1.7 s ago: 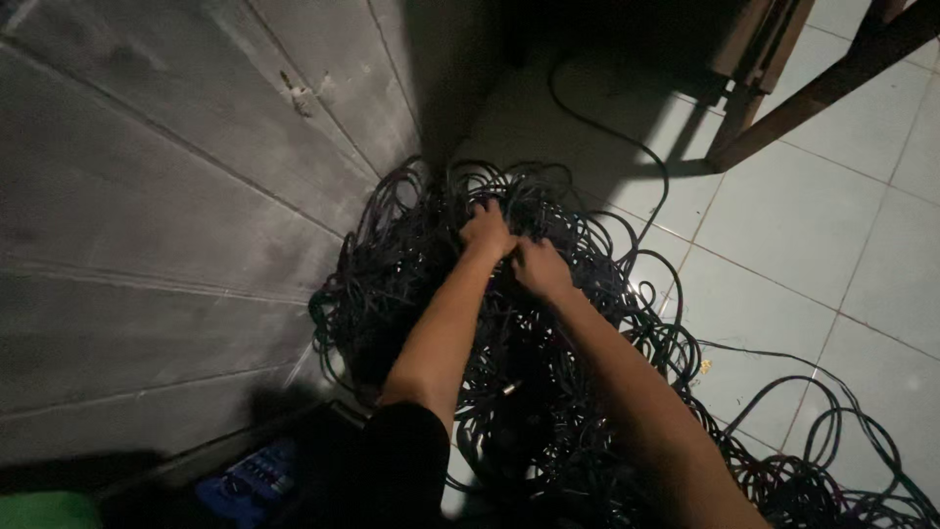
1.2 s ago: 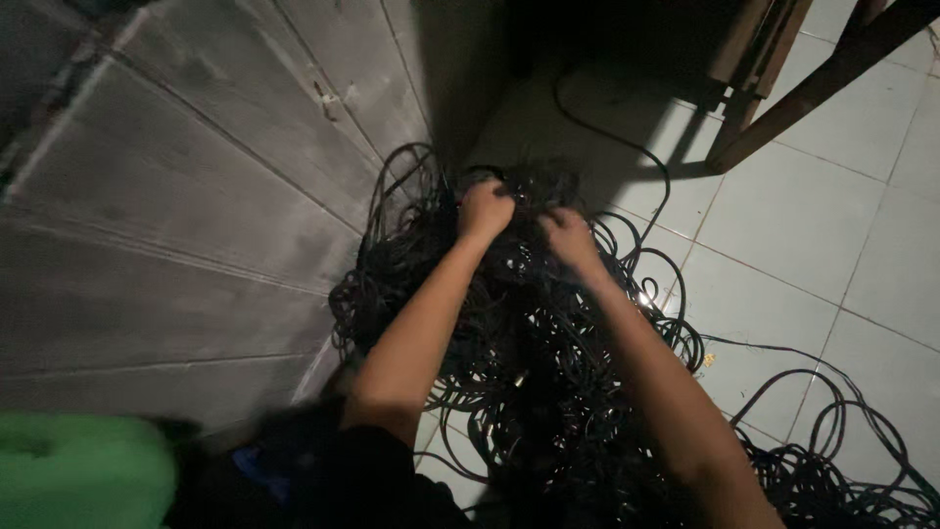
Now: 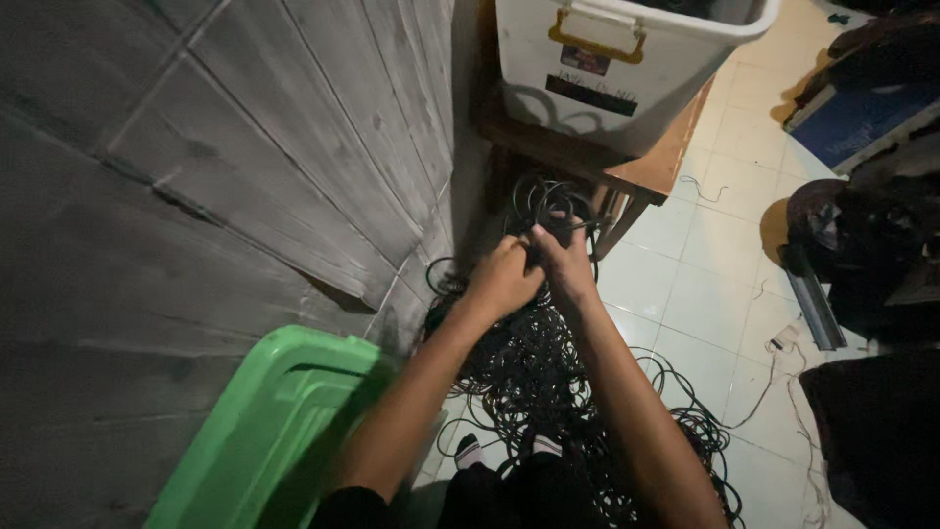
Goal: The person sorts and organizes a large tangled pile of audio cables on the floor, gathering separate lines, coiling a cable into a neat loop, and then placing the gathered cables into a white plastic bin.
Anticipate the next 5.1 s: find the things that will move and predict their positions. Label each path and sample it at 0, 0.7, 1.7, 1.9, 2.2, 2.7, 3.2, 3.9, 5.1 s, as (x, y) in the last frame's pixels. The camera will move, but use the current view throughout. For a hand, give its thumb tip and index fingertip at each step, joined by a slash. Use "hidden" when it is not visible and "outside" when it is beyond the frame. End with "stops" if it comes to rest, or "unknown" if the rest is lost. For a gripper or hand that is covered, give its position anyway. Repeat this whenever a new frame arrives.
tangled bunch of black cables: (532, 309) (524, 328) (537, 334) (542, 338) (543, 349) (551, 357) (560, 369) (566, 369) (560, 365)
left hand: (536, 266)/(527, 242) (521, 268)/(505, 241) (513, 251)/(508, 229) (523, 269)/(518, 233) (545, 277)/(523, 232) (553, 294)/(552, 259) (580, 291)/(567, 255) (555, 274)/(554, 273) (539, 274)/(542, 255)
right hand: (537, 234)/(551, 215) (553, 249)/(546, 235) (579, 240)/(584, 232) (596, 235)/(603, 226) (601, 233)/(605, 222) (593, 240)/(591, 232) (590, 242)/(583, 239) (598, 249)/(601, 246) (580, 258)/(574, 252)

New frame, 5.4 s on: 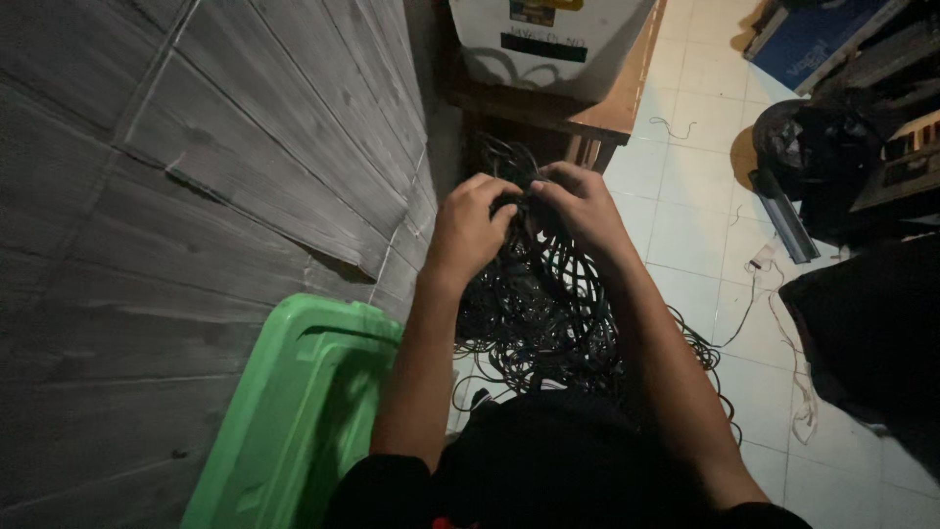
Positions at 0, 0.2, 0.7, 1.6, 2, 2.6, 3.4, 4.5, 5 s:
left hand: (518, 206)/(518, 189) (519, 205)/(516, 187) (509, 192)/(507, 184) (499, 186)/(503, 179) (491, 180)/(496, 174) (466, 171)/(468, 164) (495, 194)/(491, 186) (510, 192)/(501, 190) (481, 182)/(483, 184)
right hand: (536, 185)/(535, 179) (537, 186)/(535, 180) (537, 185)/(537, 178) (537, 190)/(535, 182) (530, 193)/(531, 187) (523, 203)/(524, 194) (540, 190)/(536, 181) (534, 188)/(537, 179) (531, 201)/(533, 179)

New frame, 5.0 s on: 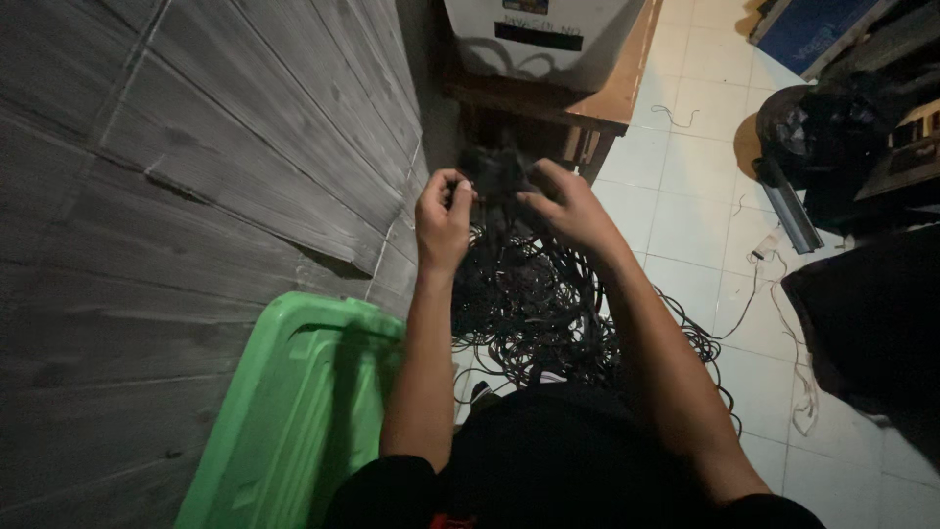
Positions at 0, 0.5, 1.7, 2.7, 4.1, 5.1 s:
tangled bunch of black cables: (520, 275) (522, 277) (525, 310) stops
single black audio cable: hidden hidden (529, 175) (582, 173) (601, 157) (551, 237)
left hand: (468, 181)/(470, 182) (503, 201)/(482, 184) (529, 190)/(530, 190) (578, 209)/(578, 173) (548, 222)/(554, 232) (549, 176)/(552, 203)
right hand: (519, 199)/(521, 176) (521, 189)/(526, 180) (541, 189)/(543, 175) (598, 140)/(569, 147) (614, 134)/(596, 112) (584, 200)/(528, 243)

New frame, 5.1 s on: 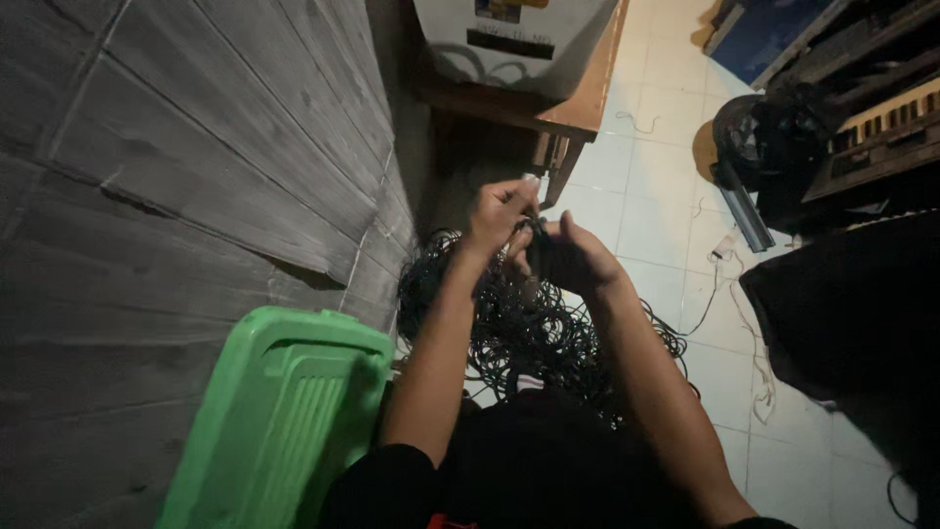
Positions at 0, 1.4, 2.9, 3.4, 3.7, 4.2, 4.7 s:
single black audio cable: (538, 244) (541, 340) (648, 394) (752, 396) (660, 418) (683, 436) (748, 411)
left hand: (533, 183)/(536, 210) (533, 272)/(530, 295) (642, 337)/(635, 359) (666, 396)/(648, 397) (675, 403)/(650, 402) (671, 367)/(653, 396) (668, 406)/(648, 410)
right hand: (571, 208)/(516, 251) (577, 329)/(506, 334) (702, 384)/(630, 382) (750, 376)/(718, 352) (695, 390)/(626, 392) (788, 462)/(680, 439) (787, 404)/(744, 370)

